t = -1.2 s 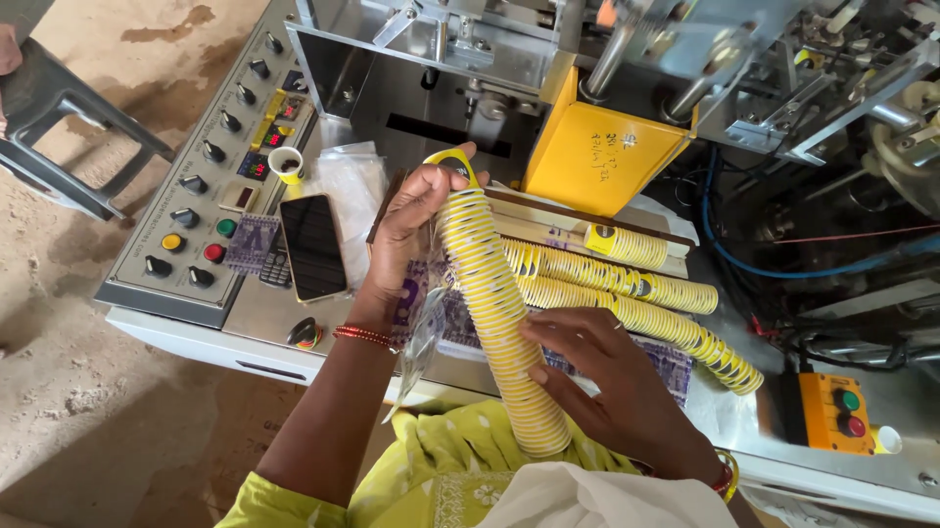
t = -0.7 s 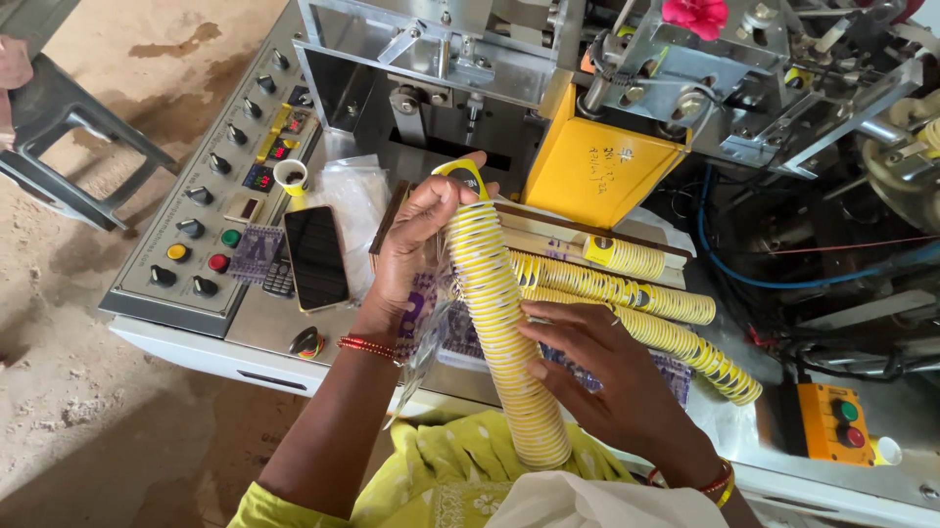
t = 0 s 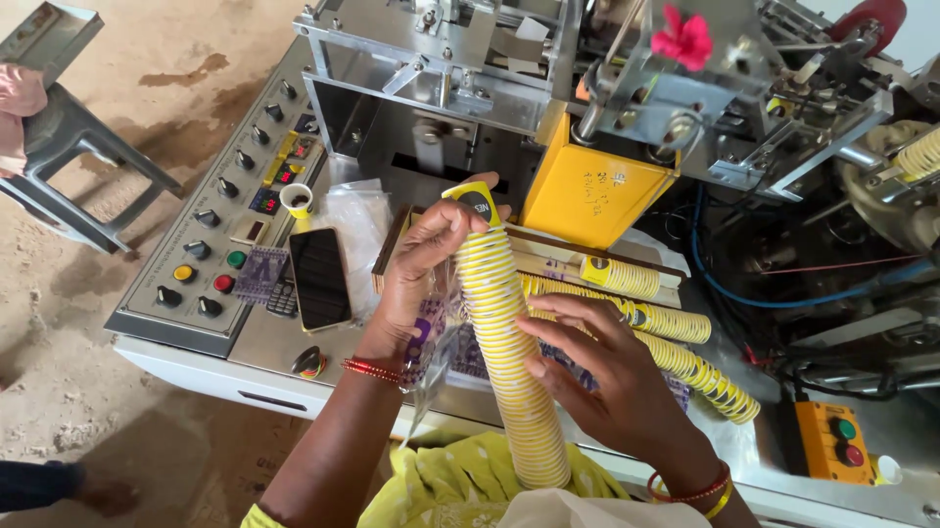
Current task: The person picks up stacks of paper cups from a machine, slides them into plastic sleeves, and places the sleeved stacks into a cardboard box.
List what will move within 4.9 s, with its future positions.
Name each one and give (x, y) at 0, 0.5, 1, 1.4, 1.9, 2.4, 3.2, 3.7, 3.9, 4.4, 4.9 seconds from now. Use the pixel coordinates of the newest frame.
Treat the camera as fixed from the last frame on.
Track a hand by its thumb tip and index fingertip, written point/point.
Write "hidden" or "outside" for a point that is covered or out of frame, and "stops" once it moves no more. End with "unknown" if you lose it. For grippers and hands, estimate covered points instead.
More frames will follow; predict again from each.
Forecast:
long stack of yellow paper cups: (508, 334) (514, 340) (518, 341) (525, 345) (524, 350) (553, 334) (512, 346) (462, 405) (463, 394) (517, 353) (528, 327)
clear plastic sleeve with purple print: (433, 340) (443, 352) (445, 353) (449, 355) (453, 363) (419, 310) (457, 238) (454, 402) (460, 391) (516, 340) (528, 323)
left hand: (458, 216)/(480, 226) (470, 220)/(488, 235) (474, 226)/(497, 236) (485, 235)/(500, 249) (482, 238)/(499, 254) (450, 233)/(451, 222) (513, 311)/(521, 301) (518, 444)/(535, 418) (555, 447)/(575, 431) (468, 349)/(480, 312) (506, 355)/(498, 320)
right hand: (532, 367)/(522, 320) (533, 356)/(524, 305) (537, 334)/(531, 278) (538, 327)/(535, 266) (528, 324)/(523, 271) (544, 264)/(556, 200) (511, 320)/(523, 250) (535, 473)/(515, 412) (525, 408)/(500, 345) (573, 319)/(579, 313) (605, 291)/(588, 259)

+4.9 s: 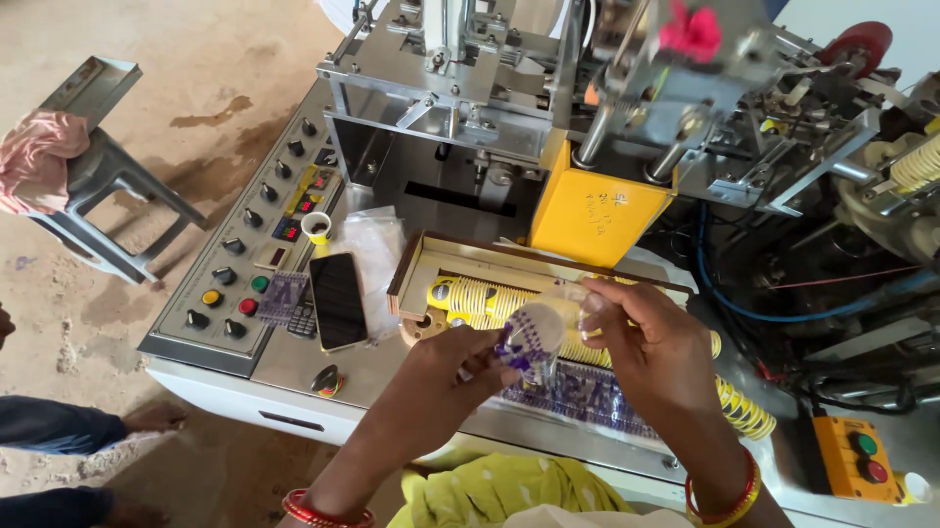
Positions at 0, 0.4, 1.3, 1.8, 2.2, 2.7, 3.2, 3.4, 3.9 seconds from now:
long stack of yellow paper cups: (532, 345) (516, 333) (554, 410) (534, 403) (540, 404) (523, 395) (461, 348) (374, 357) (370, 332)
clear plastic sleeve with purple print: (532, 340) (513, 336) (552, 393) (535, 392) (543, 393) (528, 384) (463, 340) (373, 346) (369, 326)
short stack of yellow paper cups: (626, 294) (626, 294) (626, 294) (626, 294) (626, 294) (626, 294) (616, 280) (622, 286) (449, 247)
left hand: (511, 372)/(503, 338) (469, 357)/(483, 338) (554, 412)/(542, 390) (518, 381)/(534, 353) (527, 381)/(531, 392) (515, 349)/(520, 350) (495, 392)/(472, 354) (400, 336)/(350, 307) (390, 318)/(333, 297)
right hand: (605, 308)/(588, 277) (589, 296)/(582, 281) (555, 365)/(539, 361) (551, 350)/(536, 354) (563, 404)/(559, 388) (561, 396)/(580, 412) (621, 268)/(633, 270) (619, 294)/(655, 275) (540, 303)/(544, 286)

